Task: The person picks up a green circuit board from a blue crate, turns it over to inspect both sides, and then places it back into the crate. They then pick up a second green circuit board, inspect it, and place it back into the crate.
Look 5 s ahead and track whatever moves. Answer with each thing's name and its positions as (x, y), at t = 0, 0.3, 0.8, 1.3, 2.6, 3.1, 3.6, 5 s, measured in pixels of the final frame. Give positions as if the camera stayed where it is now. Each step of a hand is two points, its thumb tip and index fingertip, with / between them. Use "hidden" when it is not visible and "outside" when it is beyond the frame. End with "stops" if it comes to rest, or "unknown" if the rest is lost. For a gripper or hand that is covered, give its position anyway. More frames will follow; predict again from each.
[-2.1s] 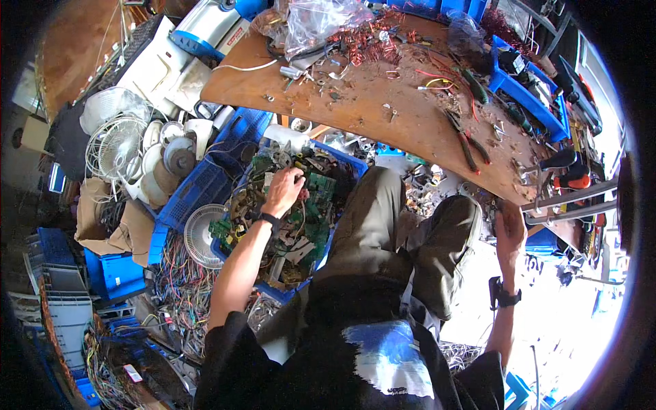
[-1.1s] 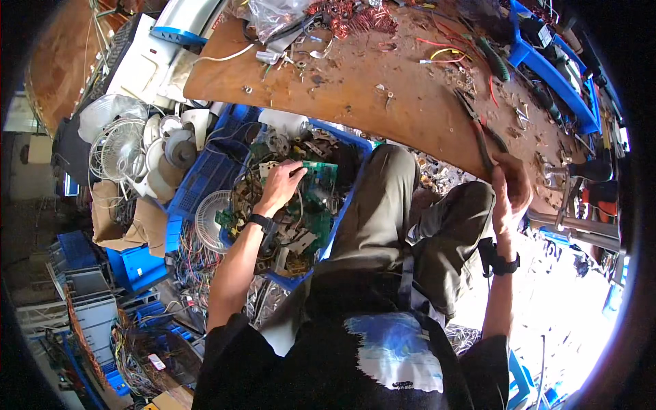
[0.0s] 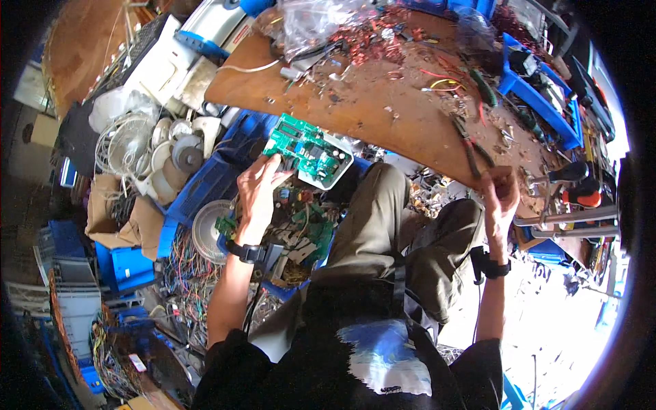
green circuit board with metal heatsink: (309, 152) (392, 133) (430, 120) (445, 125) (440, 152) (443, 161) (445, 157) (440, 169)
left hand: (274, 160)/(280, 155) (345, 129)/(349, 130) (385, 108)/(389, 107) (437, 152)/(430, 138) (420, 173)/(421, 155) (428, 180)/(428, 159) (377, 144)/(364, 118) (444, 188)/(412, 124)
right hand: (487, 175)/(490, 175) (446, 179)/(445, 156) (454, 157)/(456, 145) (443, 171)/(458, 159) (442, 206)/(439, 161) (453, 209)/(427, 170) (478, 186)/(430, 159) (451, 182)/(422, 182)

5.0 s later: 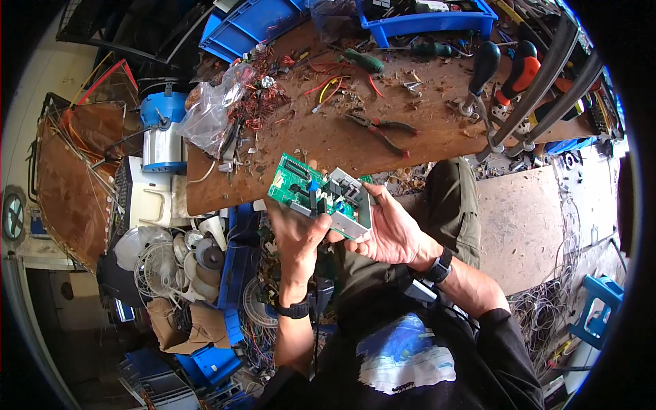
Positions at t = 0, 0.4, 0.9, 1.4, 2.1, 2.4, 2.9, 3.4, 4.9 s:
green circuit board with metal heatsink: (321, 196) (323, 190) (328, 189) (330, 169) (322, 185) (319, 189) (319, 179) (329, 191) (322, 179)
left hand: (326, 213)/(285, 173) (328, 199)/(291, 176) (334, 196)/(297, 178) (316, 200)/(313, 195) (308, 229)/(294, 199) (305, 231)/(286, 196) (332, 227)/(301, 201) (350, 234)/(296, 201) (321, 220)/(309, 208)
right hand: (370, 181)/(329, 207) (379, 179)/(345, 188) (366, 205)/(348, 190) (350, 228)/(377, 155) (345, 235)/(392, 175) (345, 234)/(380, 179) (339, 240)/(375, 172) (345, 236)/(395, 187) (339, 239)/(374, 172)

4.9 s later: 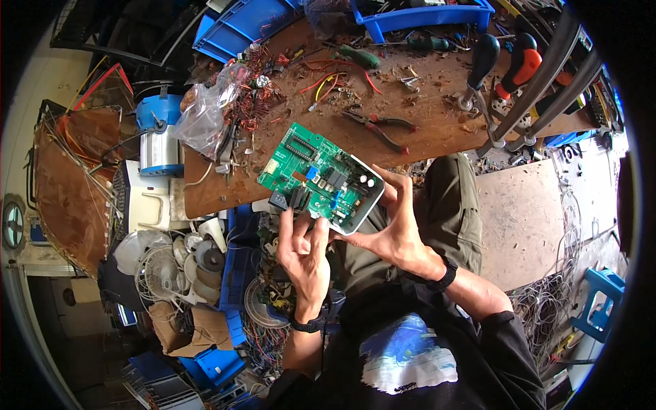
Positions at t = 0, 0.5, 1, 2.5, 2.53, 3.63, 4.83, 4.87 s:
green circuit board with metal heatsink: (321, 178) (311, 193) (285, 199) (258, 212) (259, 212) (257, 213) (300, 203) (301, 203)
left hand: (320, 221)/(308, 208) (294, 225)/(299, 186) (279, 233)/(274, 188) (255, 244)/(250, 200) (255, 243)/(252, 199) (226, 249)/(267, 189) (255, 207)/(298, 180) (255, 206)/(299, 179)
right hand: (339, 239)/(374, 169) (340, 253)/(360, 179) (504, 205)/(517, 190) (418, 270)/(418, 258) (418, 270)/(418, 258) (417, 271)/(416, 257) (331, 205)/(319, 181) (332, 205)/(320, 181)

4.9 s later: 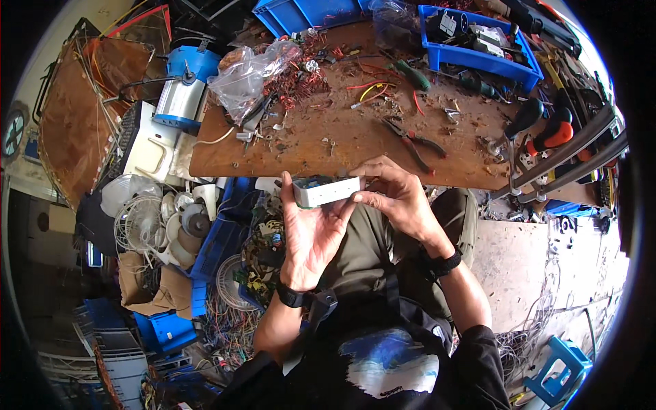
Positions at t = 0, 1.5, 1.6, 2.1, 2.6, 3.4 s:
green circuit board with metal heatsink: (326, 190) (310, 193) (308, 196) (322, 191) (328, 188) (331, 185)
left hand: (278, 180)/(328, 167) (276, 202)/(315, 168) (285, 218)/(314, 167) (316, 221)/(313, 193) (329, 210)/(316, 195) (311, 209)/(299, 183)
right hand: (357, 200)/(352, 174) (359, 207)/(357, 175) (362, 208)/(355, 181) (364, 217)/(356, 191) (363, 221)/(359, 196) (371, 215)/(361, 196)

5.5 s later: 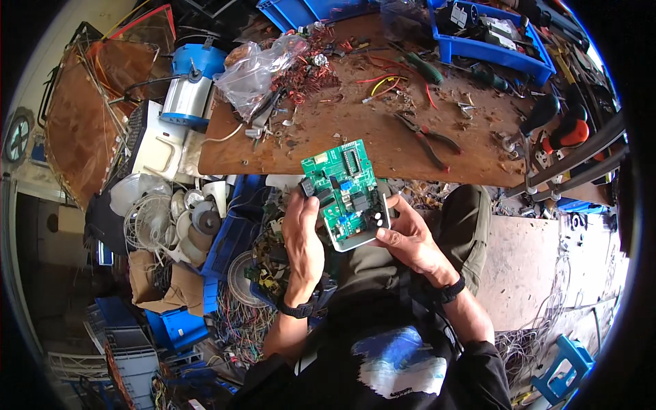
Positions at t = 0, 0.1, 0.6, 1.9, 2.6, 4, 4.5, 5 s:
green circuit board with metal heatsink: (345, 195) (347, 194) (348, 192) (350, 192) (344, 202) (347, 207) (341, 208) (329, 219)
left hand: (311, 197)/(317, 183) (317, 194)/(319, 179) (326, 201)/(325, 179) (307, 190)/(317, 171) (316, 196)/(303, 178) (320, 198)/(310, 182) (317, 203)/(306, 187) (311, 216)/(294, 197)
right hand: (380, 230)/(378, 208) (380, 229)/(378, 208) (382, 229)/(381, 205) (382, 235)/(387, 208) (377, 243)/(381, 218) (379, 241)/(379, 220) (371, 246)/(377, 221) (361, 252)/(364, 230)

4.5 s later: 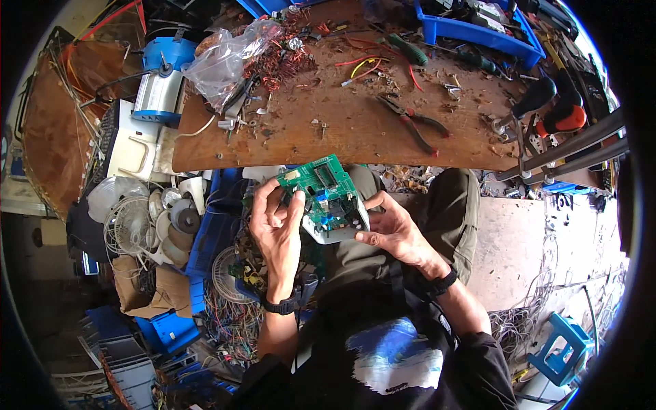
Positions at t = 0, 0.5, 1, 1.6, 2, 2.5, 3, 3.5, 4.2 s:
green circuit board with metal heatsink: (324, 199) (312, 211) (313, 210) (316, 199) (317, 199) (319, 198) (314, 193) (313, 189) (321, 190)
left hand: (299, 196)/(286, 178) (293, 210)/(273, 190) (310, 214)/(275, 187) (307, 207)/(287, 204) (307, 205)/(291, 206) (308, 202)/(294, 203) (331, 218)/(318, 203) (291, 213)/(262, 194) (312, 217)/(298, 195)
right hand: (359, 238)/(363, 211) (348, 244)/(350, 221) (344, 246)/(350, 224) (345, 245)/(353, 220) (347, 247)/(354, 220) (346, 248)/(353, 219) (338, 240)/(345, 212) (353, 223)/(350, 200) (363, 201)/(348, 199)

